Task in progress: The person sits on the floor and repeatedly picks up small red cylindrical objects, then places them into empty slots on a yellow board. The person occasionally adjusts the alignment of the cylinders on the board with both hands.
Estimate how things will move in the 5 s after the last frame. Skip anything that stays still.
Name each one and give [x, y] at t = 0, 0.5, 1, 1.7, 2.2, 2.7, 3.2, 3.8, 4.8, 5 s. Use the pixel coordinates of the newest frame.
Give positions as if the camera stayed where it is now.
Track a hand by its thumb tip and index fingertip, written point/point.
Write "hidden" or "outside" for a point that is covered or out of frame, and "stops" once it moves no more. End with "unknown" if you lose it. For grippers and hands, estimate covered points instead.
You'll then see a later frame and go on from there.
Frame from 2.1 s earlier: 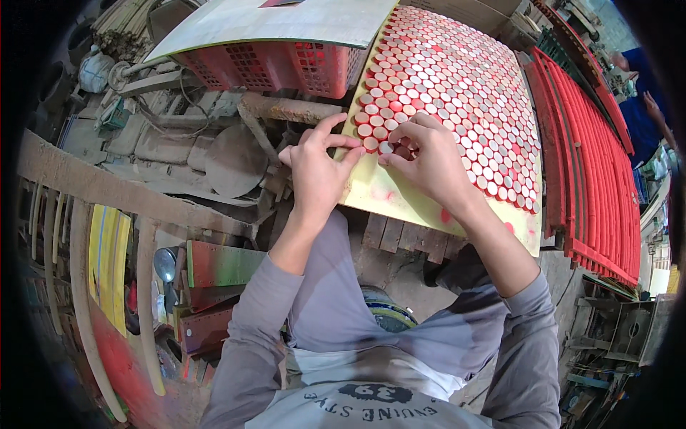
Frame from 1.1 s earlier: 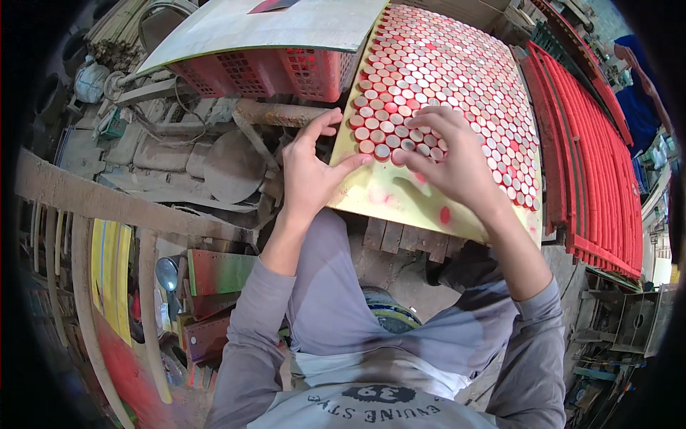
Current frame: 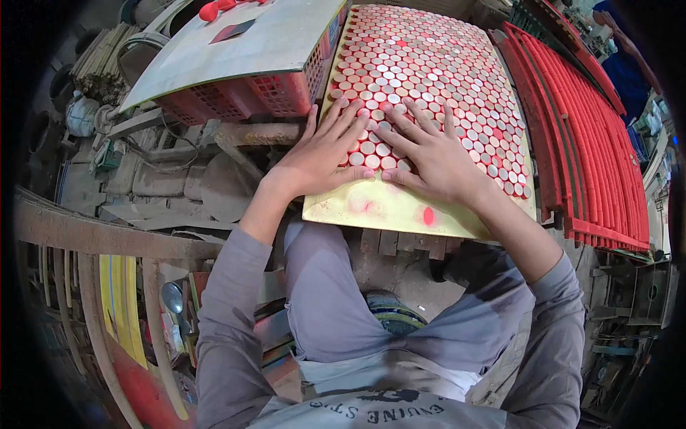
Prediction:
long red stack of wooden discs: hidden hidden hidden hidden hidden hidden hidden hidden [544, 219] [483, 128]
red stack of wooden discs: hidden hidden hidden hidden hidden hidden hidden hidden [479, 203] [403, 165]
right hand: [385, 175]/[377, 124] [430, 185]/[428, 120] unknown

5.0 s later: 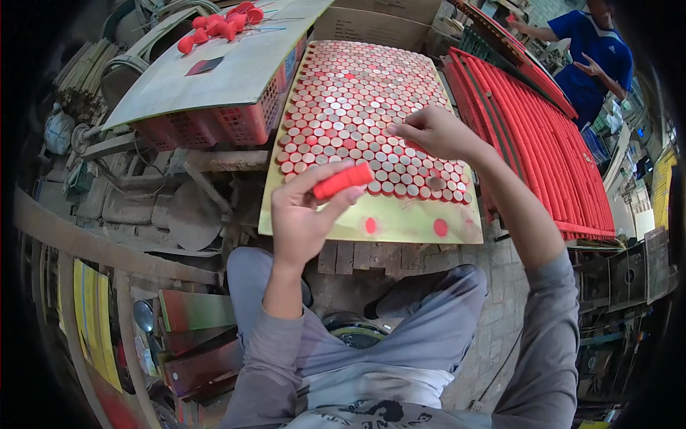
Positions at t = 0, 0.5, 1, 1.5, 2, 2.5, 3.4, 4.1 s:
long red stack of wooden discs: [416, 144] [314, 154] stops
red stack of wooden discs: [343, 180] [309, 172] [378, 230] [303, 182] [278, 172] [269, 162] [270, 162] [274, 170]
short red wooden cylinder: hidden hidden [405, 231] [357, 174] [366, 130] [343, 125] hidden hidden
red-edged wooden disc: [435, 182] [299, 157] stops
left hand: [359, 192]/[351, 163] [324, 177]/[320, 157] [389, 238]/[394, 221] [317, 182]/[317, 169] [285, 173]/[287, 158] [273, 159]/[276, 147] [276, 157]/[278, 146] [287, 170]/[285, 152]
right hand: [391, 131]/[421, 150] [412, 96]/[427, 109] [400, 251]/[397, 224] [368, 190]/[375, 176] [372, 139]/[379, 130] [332, 139]/[336, 125] [333, 170]/[325, 157] [334, 148]/[334, 133]

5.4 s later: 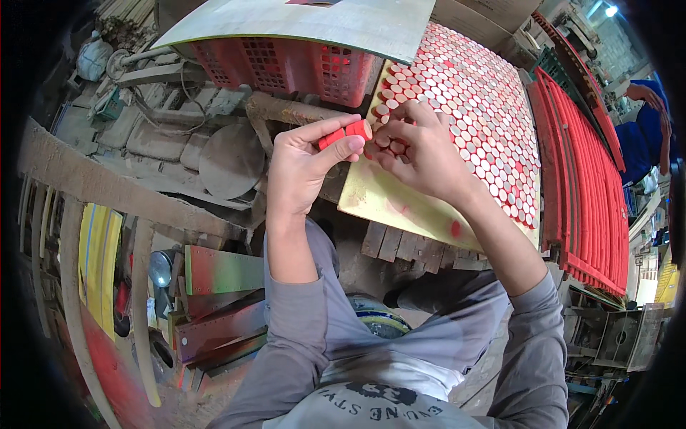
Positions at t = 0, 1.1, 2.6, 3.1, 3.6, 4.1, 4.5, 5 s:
red stack of wooden discs: [344, 135] [339, 134] [351, 142] [351, 136] [473, 275] [469, 246] [446, 218] [492, 233]
red-edged wooden disc: hidden hidden hidden hidden hidden [514, 247] [510, 215] [532, 224]
left hand: [360, 140]/[357, 116] [352, 139]/[350, 117] [362, 136]/[366, 135] [365, 133]/[369, 124] [493, 297]/[503, 263] [488, 267]/[494, 243] [470, 238]/[473, 209] [496, 232]/[503, 221]
right hand: [383, 161]/[384, 143] [390, 168]/[393, 127] [425, 188]/[438, 125] [439, 199]/[456, 133] [491, 301]/[505, 278] [504, 239]/[519, 221] [500, 221]/[509, 209] [516, 227]/[535, 212]

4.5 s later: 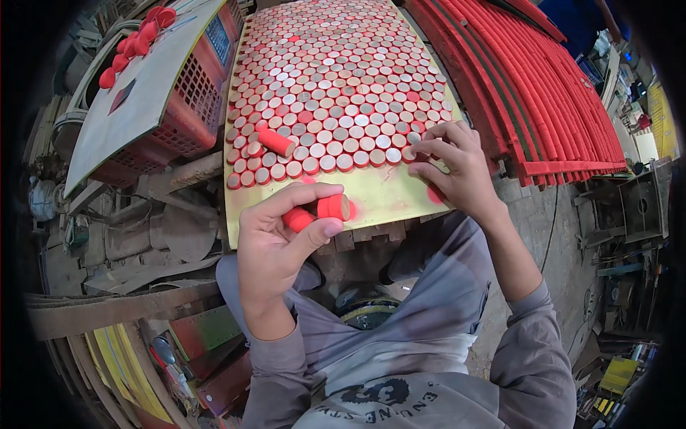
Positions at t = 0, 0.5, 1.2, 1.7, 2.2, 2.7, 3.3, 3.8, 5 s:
red stack of wooden discs: [301, 220] [386, 199] [375, 187] [405, 242] [322, 262] [251, 244] [249, 235] [314, 236] [302, 102]
red-edged wooden disc: [422, 157] [461, 150] [461, 149] [461, 150] [461, 150] hidden hidden hidden hidden
left hand: [341, 227]/[336, 190] [386, 197]/[400, 175] [366, 153]/[392, 149] [440, 249]/[442, 218] [360, 280]/[348, 265] [282, 242]/[262, 228] [277, 226]/[260, 199] [345, 229]/[318, 202] [308, 109]/[315, 82]
right hand: [418, 167]/[421, 150] [445, 162]/[459, 134] [449, 159]/[462, 139] [460, 251]/[470, 203] [378, 287]/[348, 250] [289, 248]/[268, 215] [271, 213]/[275, 208] [299, 171]/[337, 209] [376, 180]/[403, 168]

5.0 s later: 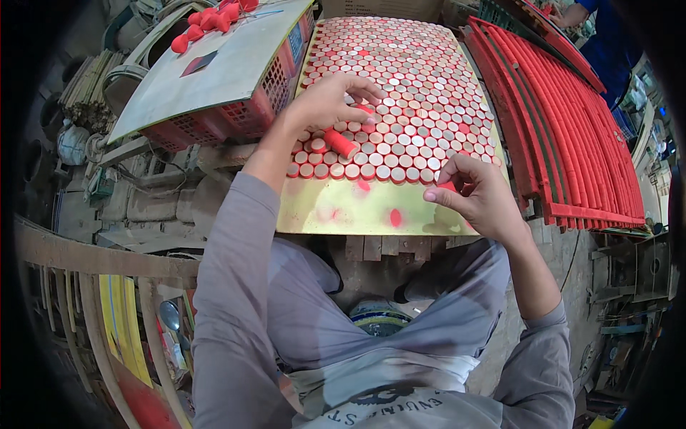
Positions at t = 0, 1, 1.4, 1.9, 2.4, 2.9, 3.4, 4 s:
red-edged wooden disc: hidden hidden hidden hidden [281, 219] [294, 192] [303, 187] [302, 182]
red-edged wooden disc: hidden hidden hidden hidden [326, 211] [316, 201] [318, 193] [317, 183]
left hand: [368, 120]/[378, 97] [420, 293]/[400, 266] [383, 266]/[377, 275] [349, 244]/[375, 280] [283, 221]/[285, 210] [298, 200]/[283, 185] [295, 196]/[274, 170] [302, 194]/[276, 165]
right hand: [423, 196]/[446, 190] [397, 255]/[413, 273] [377, 262]/[393, 283] [356, 267]/[383, 274] [329, 220]/[335, 203] [329, 214]/[338, 204] [321, 205]/[335, 196] [324, 195]/[337, 189]

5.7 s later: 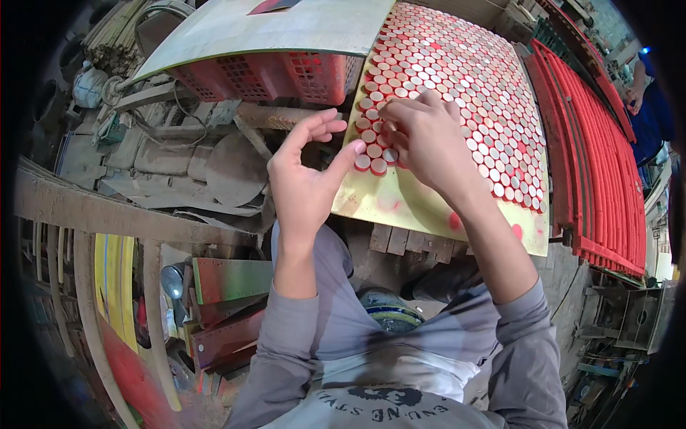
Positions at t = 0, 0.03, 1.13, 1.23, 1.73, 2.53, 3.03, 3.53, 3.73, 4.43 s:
long red stack of wooden discs: [415, 134] [415, 134] [415, 134] [415, 134] [412, 134] [413, 185] [383, 190] [431, 246] [449, 255] [378, 256]
red-edged wooden disc: [390, 124] [391, 126] [396, 170] stops
red-edged wooden disc: hidden hidden hidden hidden hidden hidden hidden [450, 241] [467, 252] [416, 183]
left hand: [356, 151]/[333, 117] [356, 146]/[335, 115] [365, 176]/[346, 136] [365, 176]/[345, 136] [375, 180]/[343, 126] [364, 177]/[331, 125] [362, 175]/[333, 125] [430, 263]/[431, 213] [452, 276]/[459, 241] [387, 268]/[379, 234]
right hand: [400, 134]/[398, 118] [399, 135]/[393, 118] [406, 182]/[416, 176] [407, 182]/[417, 175] [418, 153]/[430, 139] [419, 204]/[433, 190] [394, 205]/[404, 194] [446, 253]/[449, 226] [462, 265]/[465, 241] [419, 194]/[432, 192]

